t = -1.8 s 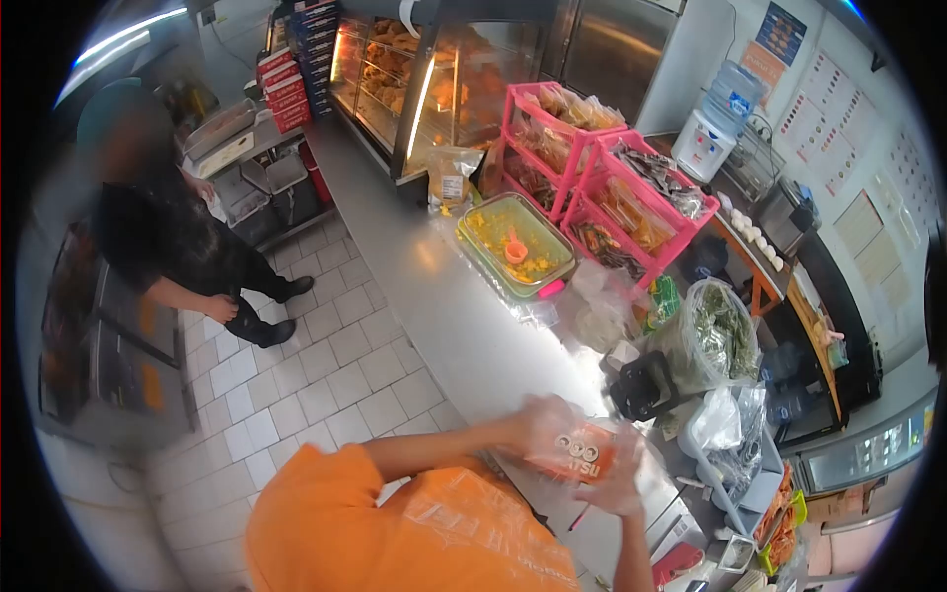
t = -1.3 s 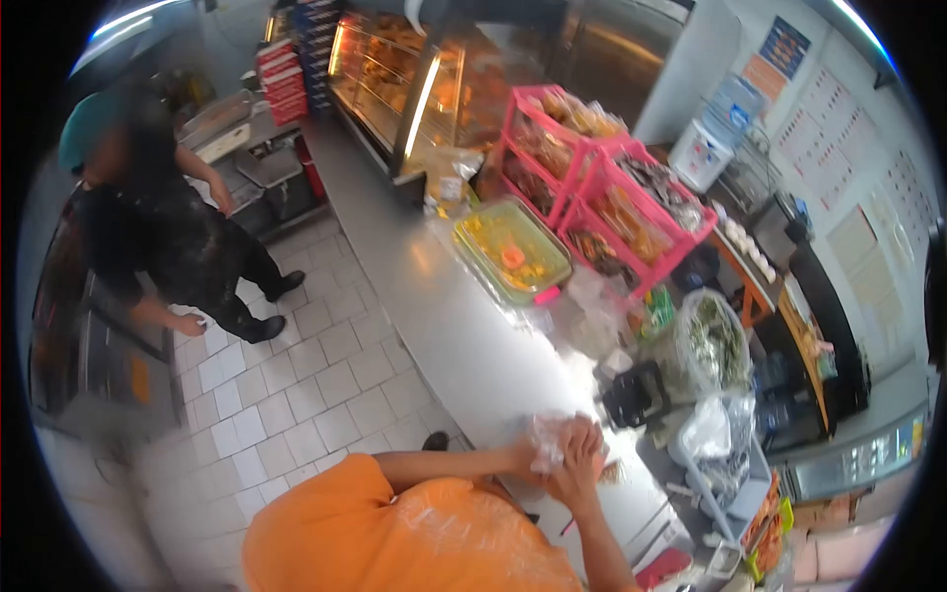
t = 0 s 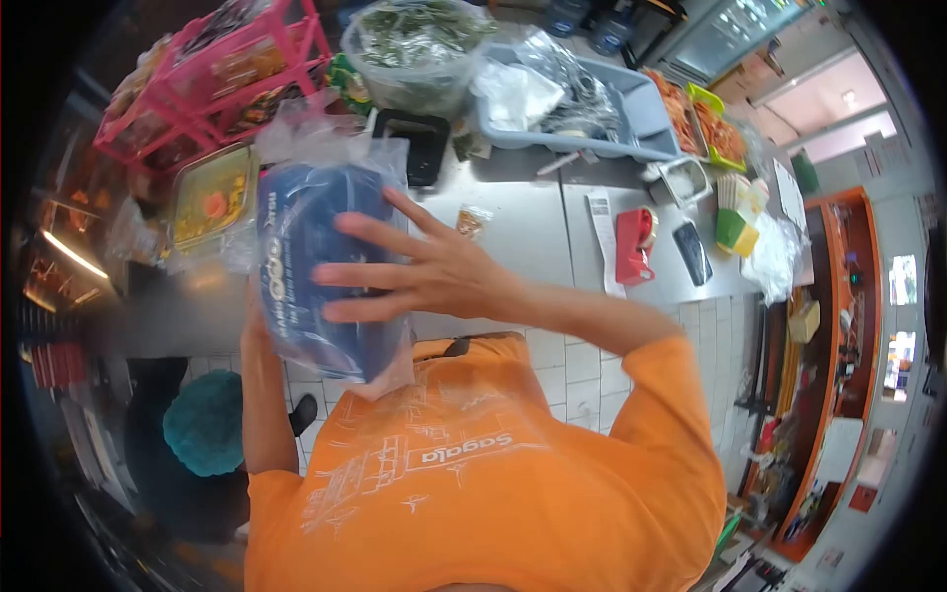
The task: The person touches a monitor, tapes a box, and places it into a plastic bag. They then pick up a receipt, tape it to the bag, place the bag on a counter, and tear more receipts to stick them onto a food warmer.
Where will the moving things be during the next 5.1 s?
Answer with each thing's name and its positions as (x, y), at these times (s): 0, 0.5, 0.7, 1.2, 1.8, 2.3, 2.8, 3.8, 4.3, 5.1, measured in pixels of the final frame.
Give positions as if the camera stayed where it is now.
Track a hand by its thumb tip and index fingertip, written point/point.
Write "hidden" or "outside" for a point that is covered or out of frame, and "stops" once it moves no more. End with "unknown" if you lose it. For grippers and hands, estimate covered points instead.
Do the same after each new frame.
orange food box in clear plastic bag: (331, 269) (369, 295) (374, 295) (366, 283) (383, 251) (395, 259) (393, 249) (400, 252) (397, 243) (397, 244)
left hand: (289, 257)/(297, 242) (338, 287)/(328, 277) (360, 290)/(349, 283) (342, 281)/(340, 281) (393, 286)/(395, 272) (354, 234)/(344, 222) (389, 268)/(387, 259) (386, 262)/(381, 252) (382, 256)/(376, 251) (382, 260)/(369, 253)
right hand: (393, 250)/(358, 214) (671, 160)/(673, 161) (693, 171)/(700, 174) (706, 157)/(696, 157) (402, 250)/(393, 247) (387, 268)/(392, 260) (401, 260)/(402, 251) (402, 262)/(406, 255) (394, 256)/(396, 249) (396, 257)/(393, 250)

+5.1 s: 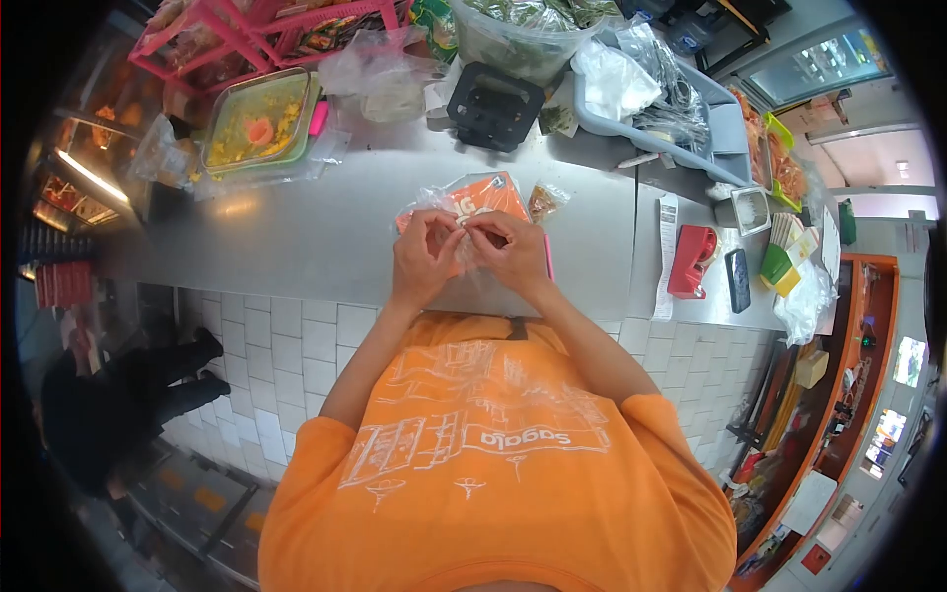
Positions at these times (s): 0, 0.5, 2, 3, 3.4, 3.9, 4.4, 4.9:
orange food box in clear plastic bag: (471, 210) (477, 207) (453, 229) (453, 229) (453, 229) (453, 229) (472, 220) (476, 270)
short white receipt: (666, 256) (666, 256) (666, 256) (665, 258) (663, 254) (630, 255) (478, 239) (510, 273)
left hand: (461, 228)/(448, 217) (459, 231)/(460, 223) (681, 302)/(679, 308) (672, 219)/(664, 218) (665, 216)/(659, 219) (649, 237)/(639, 237) (490, 214)/(477, 201) (465, 216)/(472, 228)
right hand: (475, 227)/(473, 218) (478, 226)/(480, 221) (683, 328)/(674, 333) (691, 207)/(690, 203) (677, 215)/(678, 211) (667, 247)/(665, 257) (517, 242)/(511, 261) (538, 256)/(528, 247)

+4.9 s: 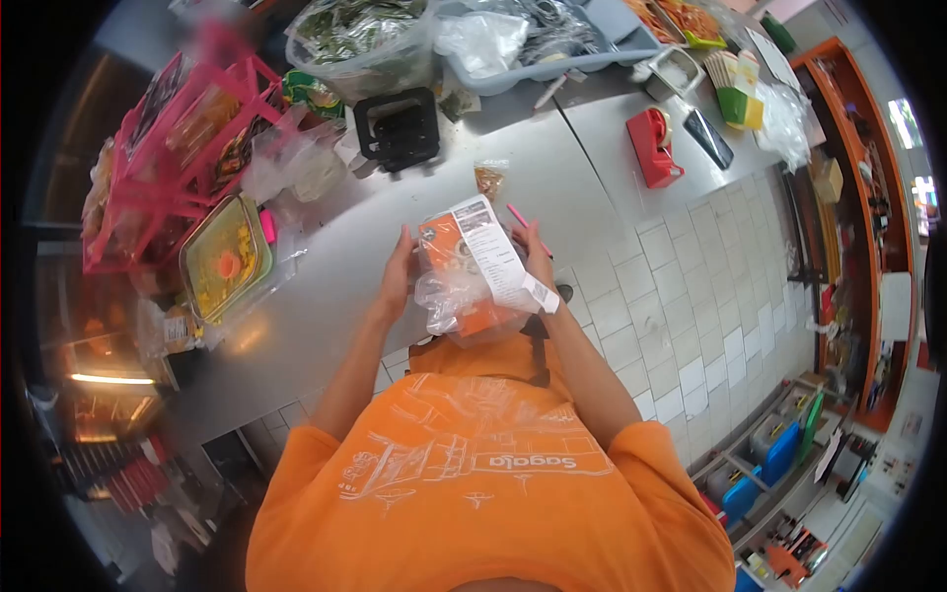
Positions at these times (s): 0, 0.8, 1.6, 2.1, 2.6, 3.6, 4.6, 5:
orange food box in clear plastic bag: (468, 271) (689, 285) (606, 227) (597, 219) (583, 232) (835, 222) (859, 184) (859, 142)
short white receipt: (497, 256) (710, 285) (620, 209) (620, 209) (602, 218) (844, 241) (863, 186) (861, 142)
left hand: (423, 232)/(440, 237) (703, 238)/(699, 241) (595, 180)/(570, 169) (575, 176)/(541, 171) (575, 262)/(555, 247) (826, 206)/(808, 199) (861, 177)/(858, 179) (861, 137)/(860, 139)
right hand: (511, 227)/(499, 224) (735, 276)/(729, 237) (633, 187)/(612, 164) (634, 170)/(611, 172) (649, 199)/(622, 200) (846, 253)/(844, 244) (880, 206)/(878, 208) (875, 219)/(873, 220)

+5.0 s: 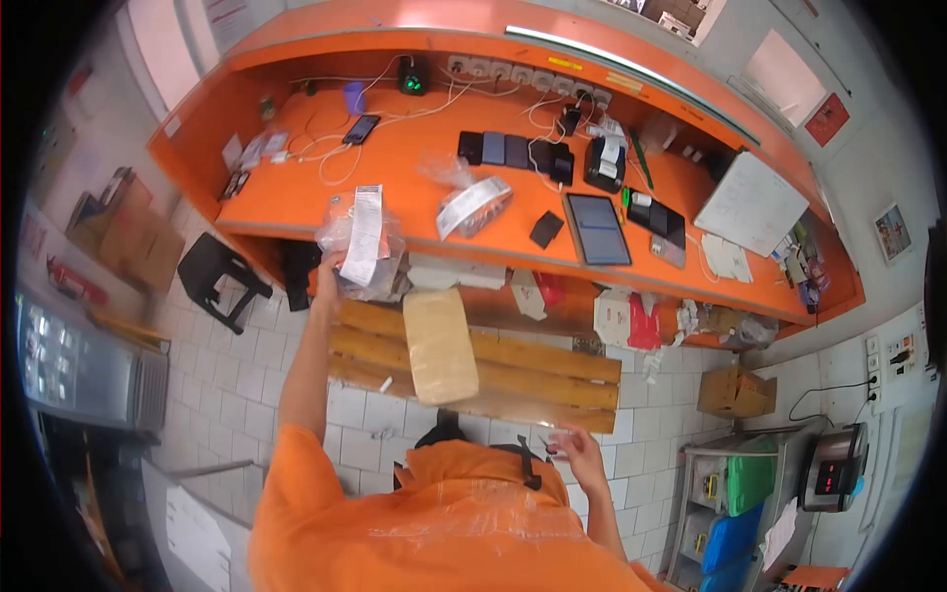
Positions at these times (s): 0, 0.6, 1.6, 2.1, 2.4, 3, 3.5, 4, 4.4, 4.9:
orange food box in clear plastic bag: (363, 246) (391, 175) stops
short white receipt: (363, 235) (391, 163) stops
long white receipt strip: (610, 144) (610, 144) (599, 163) (593, 174) (529, 187) (480, 369) outside outside outside (500, 415)
left hand: (340, 249)/(351, 243) (412, 347)/(397, 340) (597, 155)/(613, 140) (615, 104)/(631, 111) (591, 43)/(593, 37) (456, 231)/(360, 36) outside unknown
right hand: (559, 435)/(560, 422) (629, 177)/(631, 178) (584, 173)/(583, 173) (628, 328)/(616, 333) (639, 444)/(643, 447) (682, 457)/(688, 446) outside (598, 582)/(594, 571) (507, 552)/(497, 542) (503, 406)/(499, 405)

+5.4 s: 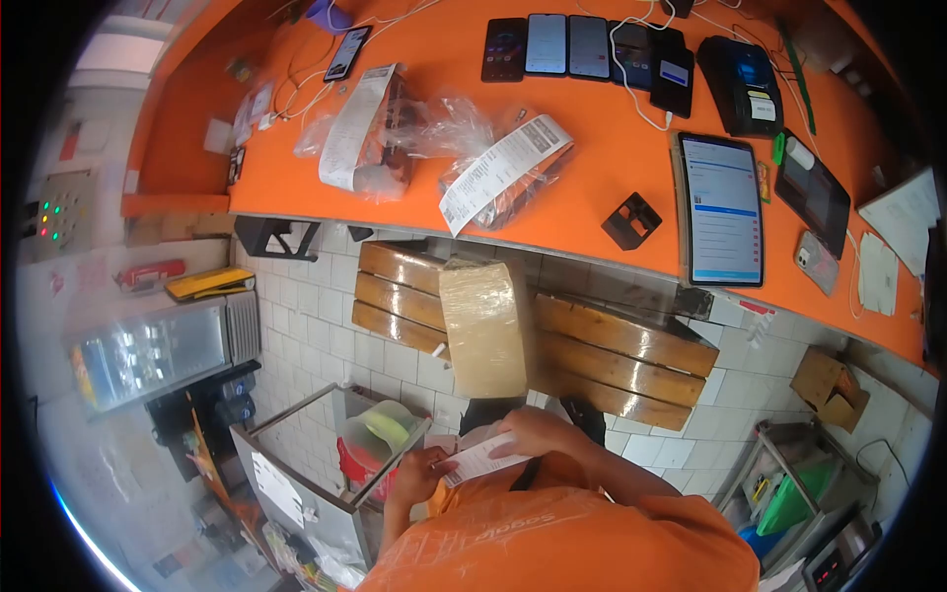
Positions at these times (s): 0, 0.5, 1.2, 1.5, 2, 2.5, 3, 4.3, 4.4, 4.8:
short white receipt: (355, 126) (355, 126) (355, 126) (355, 126) (357, 140) (382, 124) (373, 121) (361, 128) stops
bagged food box with receipt attached: (505, 175) (505, 175) (505, 175) (509, 166) (505, 172) (505, 172) (505, 172) (506, 169) (506, 169) (350, 151)
long white receipt strip: (476, 456) (462, 400) (465, 410) (464, 408) (416, 391) (382, 353) (386, 374) (438, 453) (437, 449) (420, 431)
left hand: (453, 462)/(446, 460) (440, 408)/(441, 399) (447, 409)/(446, 405) (449, 407)/(447, 406) (413, 400)/(409, 399) (376, 358)/(375, 356) (386, 365)/(387, 365) (429, 435)/(429, 428) (426, 432)/(426, 426) (418, 416)/(419, 410)
right hand: (491, 454)/(503, 438) (509, 311)/(523, 301) (463, 183)/(547, 144) (447, 174)/(487, 119) (311, 121)/(319, 84) (324, 152)/(336, 114) (323, 156)/(330, 112) (460, 163)/(473, 133) (462, 155)/(474, 130) (315, 5)/(356, 15)

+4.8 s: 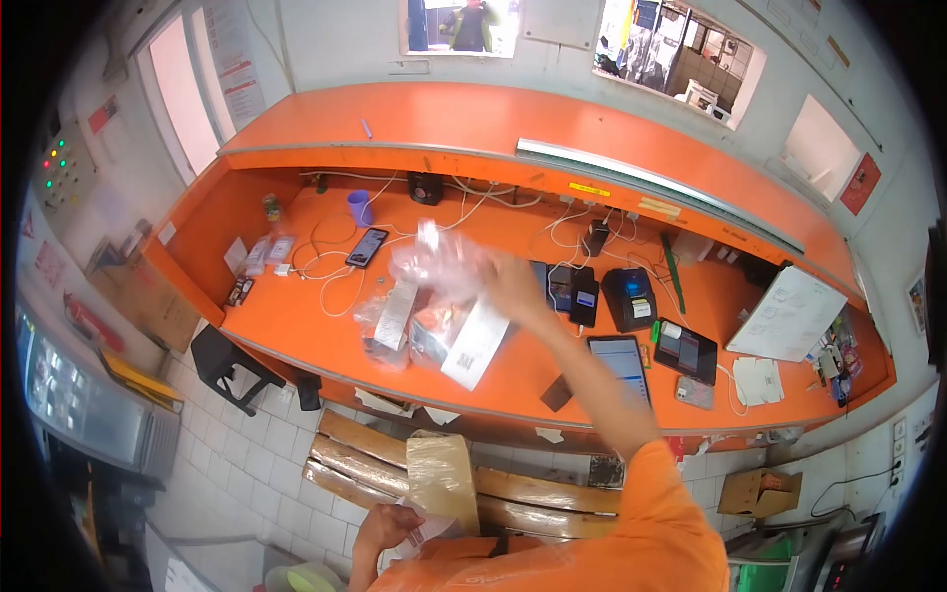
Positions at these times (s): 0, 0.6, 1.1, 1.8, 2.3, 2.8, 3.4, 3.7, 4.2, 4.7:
bagged food box with receipt attached: (456, 323) (454, 112) (447, 101) (437, 98) hidden hidden hidden hidden hidden hidden
long white receipt strip: (419, 533) (407, 520) (398, 506) (383, 483) (306, 499) outside hidden hidden hidden hidden
left hand: (419, 518)/(417, 517) (395, 513)/(401, 510) (383, 509)/(384, 509) (375, 487)/(384, 476) (215, 461)/(190, 431) unknown
right hand: (477, 253)/(477, 260) (468, 50)/(471, 56) (436, 122)/(436, 104) (404, 418)/(411, 397) (405, 535)/(395, 531) outside unknown

